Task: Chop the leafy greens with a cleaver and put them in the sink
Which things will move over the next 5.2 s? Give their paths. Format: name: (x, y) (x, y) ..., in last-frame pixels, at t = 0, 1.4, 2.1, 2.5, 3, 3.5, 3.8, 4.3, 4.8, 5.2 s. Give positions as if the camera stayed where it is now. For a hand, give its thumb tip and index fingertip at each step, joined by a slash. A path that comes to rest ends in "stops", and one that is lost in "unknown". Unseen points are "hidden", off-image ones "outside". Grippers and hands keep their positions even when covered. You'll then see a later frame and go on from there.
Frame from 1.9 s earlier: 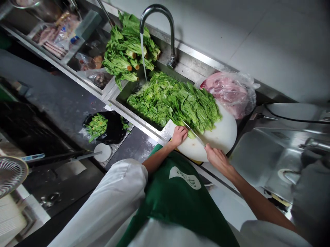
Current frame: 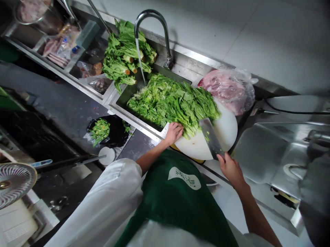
steel cleaver: (211, 138) (208, 137) (205, 134) (204, 133) (205, 137) (205, 138) (204, 138) (203, 136) (205, 139) (203, 141)
left hand: (184, 130)/(186, 129) (195, 130)/(195, 129) (199, 130)/(198, 130) (198, 131)/(197, 131) (198, 131)/(197, 131) stops
right hand: (218, 157)/(219, 158) (215, 157)/(216, 156) (214, 152)/(215, 154) (212, 152)/(213, 153) (210, 153)/(211, 154) (211, 154)/(212, 155) (210, 153)/(211, 154) (209, 152)/(210, 154) (210, 155)/(211, 157) (209, 158)/(210, 160)

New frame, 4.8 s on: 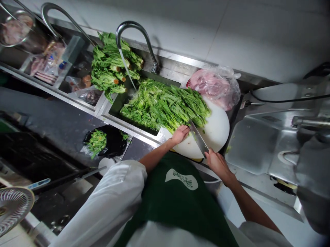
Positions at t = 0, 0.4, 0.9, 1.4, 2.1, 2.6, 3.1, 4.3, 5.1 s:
steel cleaver: (199, 138) (197, 139) (216, 142) (209, 130) (203, 128) (207, 131) (205, 136) (203, 136) (221, 145)
left hand: (189, 132)/(190, 132) (189, 132)/(190, 132) (198, 128)/(198, 124) (198, 125)/(198, 124) (193, 129)/(195, 126) (195, 130)/(196, 126) (196, 129)/(196, 129) (195, 130)/(195, 130) (200, 123)/(201, 122)
right hand: (205, 153)/(206, 155) (205, 156)/(206, 157) (222, 160)/(223, 163) (220, 146)/(222, 147) (212, 139)/(214, 141) (216, 145)/(217, 147) (217, 152)/(218, 152) (211, 149)/(212, 151) (226, 163)/(227, 167)

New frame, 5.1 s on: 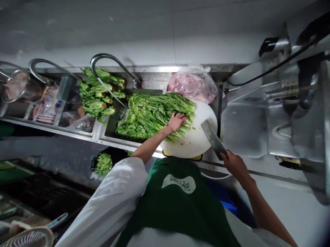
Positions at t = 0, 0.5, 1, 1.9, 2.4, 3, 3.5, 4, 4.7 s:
steel cleaver: (213, 138) (202, 135) (197, 133) (194, 131) (212, 134) (205, 124) (196, 119) (206, 121) (205, 130)
bunch of long leafy greens: (172, 115) (171, 113) (171, 113) (171, 113) (173, 117) (174, 116) (170, 115) (177, 117) (181, 118)
left hand: (186, 122)/(188, 121) (184, 124)/(184, 123) (187, 129)/(187, 129) (186, 130)/(187, 130) (186, 110)/(189, 102) (191, 118)/(192, 117) (191, 120)/(192, 120) (188, 120)/(195, 119) (195, 122)/(195, 123)
right hand: (221, 154)/(224, 158) (213, 153)/(215, 154) (211, 146)/(212, 146) (205, 145)/(208, 146) (221, 150)/(223, 154) (216, 141)/(218, 142) (204, 131)/(206, 132) (212, 133)/(213, 135) (214, 145)/(216, 146)

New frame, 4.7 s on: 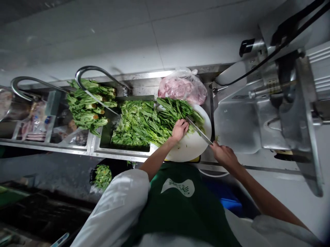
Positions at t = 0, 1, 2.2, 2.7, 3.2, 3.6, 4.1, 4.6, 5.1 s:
steel cleaver: (200, 131) (194, 130) (210, 136) (214, 131) (207, 134) (206, 134) (202, 130) (201, 130) (211, 124)
left hand: (189, 124)/(189, 125) (185, 127)/(187, 128) (193, 123)/(194, 120) (198, 123)/(198, 123) (198, 126)/(198, 126) (196, 127)/(197, 128) (196, 128)/(196, 129) (194, 129)/(196, 129) (182, 129)/(184, 127)
right hand: (210, 145)/(212, 146) (203, 143)/(205, 144) (219, 152)/(222, 154) (223, 150)/(226, 151) (221, 154)/(222, 152) (215, 148)/(217, 148) (213, 146)/(215, 147) (211, 146)/(214, 147) (220, 143)/(223, 145)

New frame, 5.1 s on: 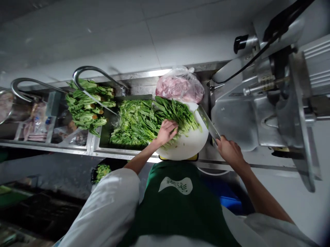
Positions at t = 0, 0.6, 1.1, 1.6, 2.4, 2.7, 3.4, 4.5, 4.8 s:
steel cleaver: (208, 123) (210, 127) (188, 124) (200, 124) (190, 121) (188, 122) (178, 131) (162, 133) (160, 129)
bunch of long leafy greens: (172, 120) (172, 123) (166, 132) (170, 122) (166, 128) (168, 136) (167, 131) stops
left hand: (179, 128)/(181, 126) (189, 121)/(189, 115) (159, 145)/(169, 127) (168, 134)/(176, 117) (172, 129)/(170, 111) (171, 151)/(169, 126) (170, 140)/(164, 120) (160, 146)/(154, 125) (165, 147)/(156, 127)
right hand: (217, 142)/(220, 144) (207, 150)/(208, 149) (190, 145)/(191, 141) (200, 144)/(200, 144) (194, 140)/(194, 140) (191, 143)/(191, 141) (186, 150)/(188, 151) (172, 149)/(174, 150) (169, 145)/(171, 143)

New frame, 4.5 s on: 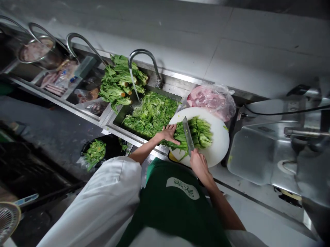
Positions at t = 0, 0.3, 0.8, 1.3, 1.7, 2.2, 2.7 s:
steel cleaver: (188, 135) (184, 130) (186, 131) (190, 133) (198, 133) (182, 134) (189, 132)
bunch of long leafy greens: (189, 134) (189, 134) (189, 134) (193, 134) (196, 133) (194, 133) (197, 133)
left hand: (180, 145)/(178, 124) (182, 149)/(179, 127) (180, 147)/(179, 128) (181, 144)/(179, 131) (182, 146)/(177, 123) (178, 147)/(174, 132) (180, 146)/(177, 129)
right hand: (194, 153)/(193, 154) (188, 149)/(189, 147) (189, 147)/(190, 147) (194, 150)/(195, 151) (201, 153)/(203, 155) (186, 149)/(187, 150) (193, 146)/(196, 147)

